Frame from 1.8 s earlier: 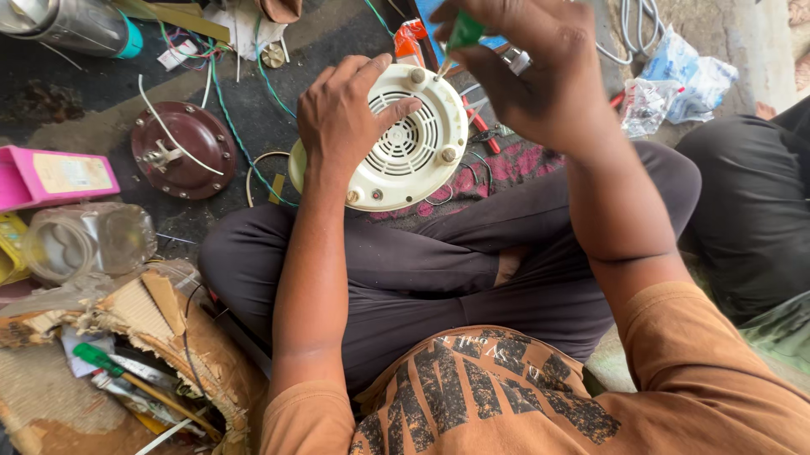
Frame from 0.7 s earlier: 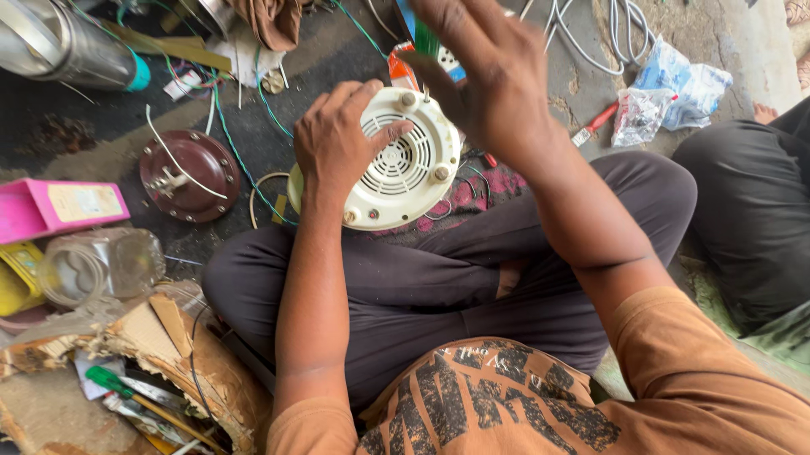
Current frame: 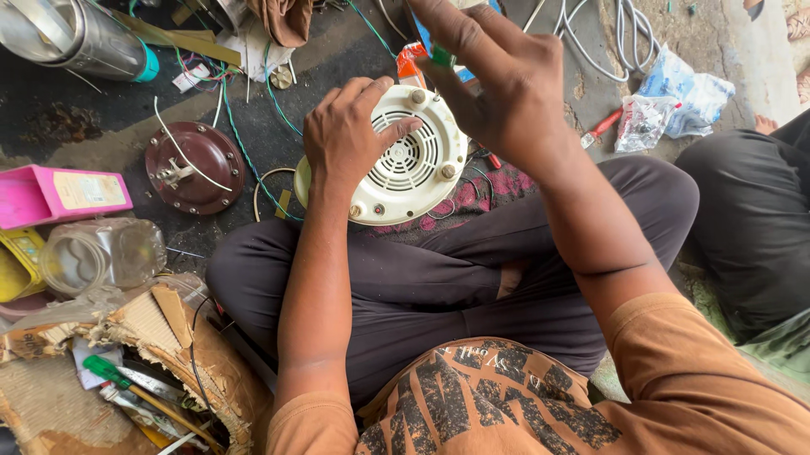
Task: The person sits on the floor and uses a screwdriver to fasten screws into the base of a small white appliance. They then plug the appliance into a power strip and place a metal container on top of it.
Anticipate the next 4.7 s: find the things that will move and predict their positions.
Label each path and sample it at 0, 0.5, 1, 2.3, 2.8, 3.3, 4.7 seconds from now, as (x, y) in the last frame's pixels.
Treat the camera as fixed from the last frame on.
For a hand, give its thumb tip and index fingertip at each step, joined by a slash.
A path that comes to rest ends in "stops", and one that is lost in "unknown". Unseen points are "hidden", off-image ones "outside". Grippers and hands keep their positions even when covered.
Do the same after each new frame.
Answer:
green-handled screwdriver: (442, 59) (460, 38) (454, 49) (452, 60) (440, 78) (439, 79) (522, 150)
left hand: (420, 126)/(385, 79) (421, 126)/(385, 79) (419, 126)/(384, 78) (420, 127)/(383, 80) (423, 122)/(385, 76) (423, 122)/(383, 78) (364, 143)/(336, 136)
right hand: (428, 59)/outside (430, 40)/outside (421, 46)/outside outside/(457, 10) (438, 6)/(476, 49) outside/(452, 12) (503, 87)/(518, 109)

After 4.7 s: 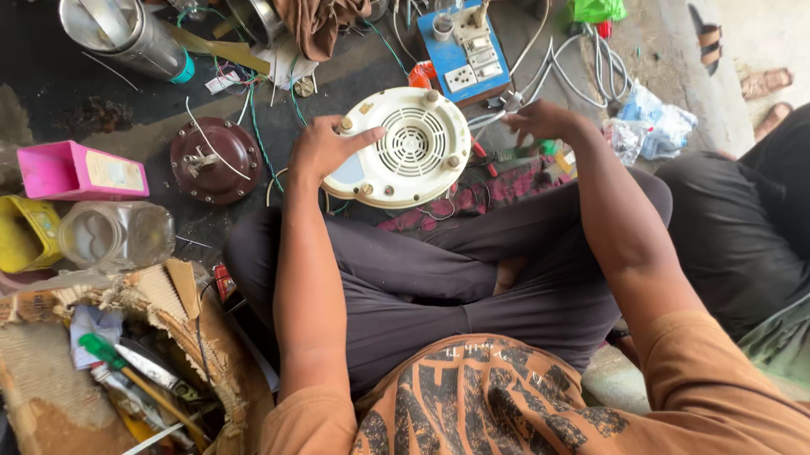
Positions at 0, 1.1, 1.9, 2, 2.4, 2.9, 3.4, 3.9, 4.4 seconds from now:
cream mixer grinder base: (397, 148) (415, 129) (405, 103) (394, 104) (386, 128) (388, 110) (392, 122) stops
grey power plug with cord: (510, 101) (510, 101) (510, 101) (510, 101) (510, 101) (510, 101) (518, 88) (533, 67) (485, 60)
orange and white plastic packet: (421, 76) (455, 15) (503, 33) (460, 59) (433, 143) (394, 130) (404, 181) stops
left hand: (380, 137)/(352, 134) (419, 219)/(393, 163) (340, 107)/(344, 86) (341, 107)/(353, 99) (353, 99)/(358, 107) (351, 95)/(345, 114) (354, 127)/(351, 146) (363, 173)/(347, 163) (359, 177)/(349, 173)
right hand: (500, 105)/(512, 126) (435, 114)/(438, 88) (430, 142)/(443, 62) (426, 149)/(442, 65) (422, 149)/(434, 80) (451, 124)/(457, 119) (537, 91)/(510, 70) (525, 72)/(524, 62) (492, 50)/(484, 49)

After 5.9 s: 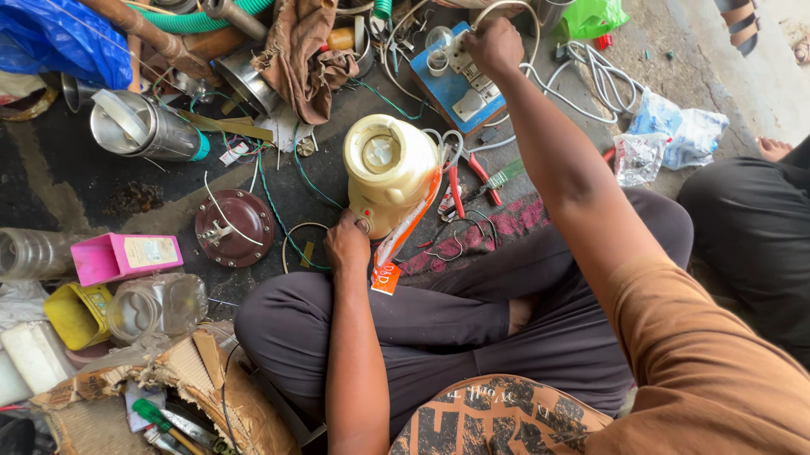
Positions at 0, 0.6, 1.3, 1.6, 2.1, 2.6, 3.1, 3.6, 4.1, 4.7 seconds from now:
grey power plug with cord: (470, 102) (470, 102) (482, 41) (473, 44) stops
beige power plug with cord: (466, 40) (534, 66) (516, 61) (508, 59) stops
right hand: (457, 28)/(473, 21) (530, 60)/(549, 59) (481, 56)/(467, 27) (468, 59)/(450, 35) (467, 48)/(443, 35) (508, 68)/(485, 50) (489, 128)/(481, 106) (449, 236)/(433, 206) (451, 235)/(451, 223) (456, 235)/(451, 215)

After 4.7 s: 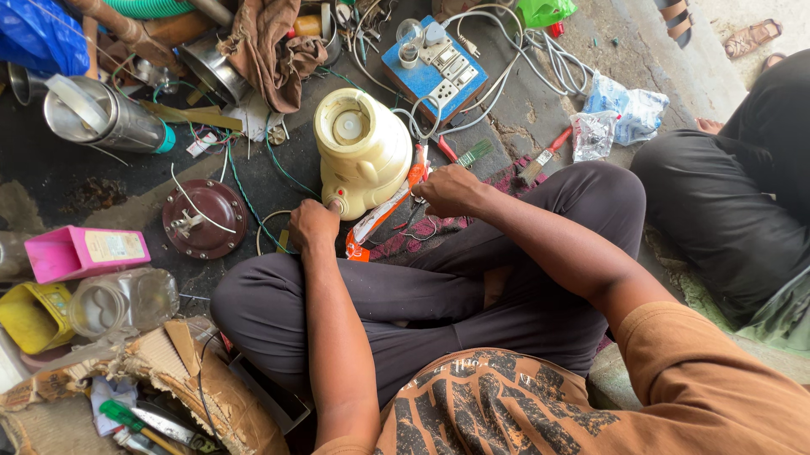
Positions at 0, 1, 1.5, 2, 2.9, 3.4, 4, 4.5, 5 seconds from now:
small steel mixer jar: hidden hidden outside outside (426, 137) (441, 122) (362, 79) (337, 91) (343, 99)
left hand: (339, 203)/(320, 213) (341, 196)/(327, 198) (307, 158)/(308, 160) (297, 149)/(299, 147) (385, 174)/(387, 176) (371, 151)/(352, 139) (323, 131)/(305, 96) (351, 132)/(299, 123) (354, 136)/(305, 119)
right hand: (429, 214)/(423, 196) (556, 37)/(571, 11) outside unknown

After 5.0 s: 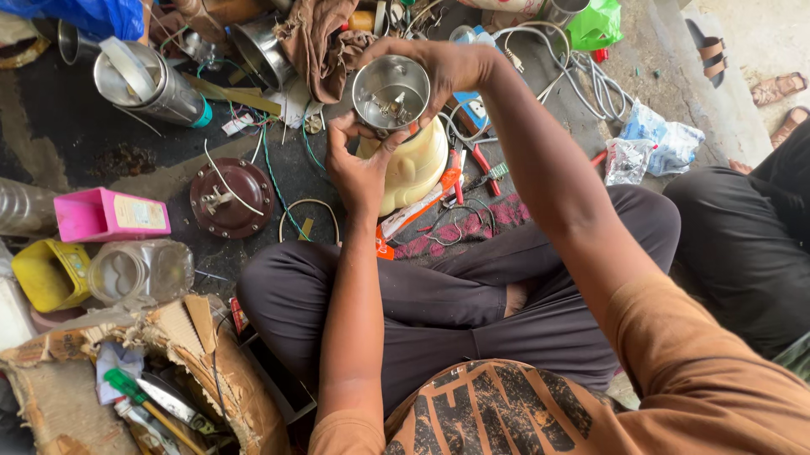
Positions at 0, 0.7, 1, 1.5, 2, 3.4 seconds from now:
left hand: (405, 132)/(357, 110) (363, 182)/(350, 175) (367, 198)/(349, 195) (368, 191)/(352, 199) (366, 189)/(351, 200) (362, 151)/(360, 134)
right hand: (423, 131)/(361, 68) (393, 144)/(402, 54) (393, 144)/(404, 57) (392, 143)/(402, 58) (392, 143)/(403, 59) (480, 55)/(475, 20)

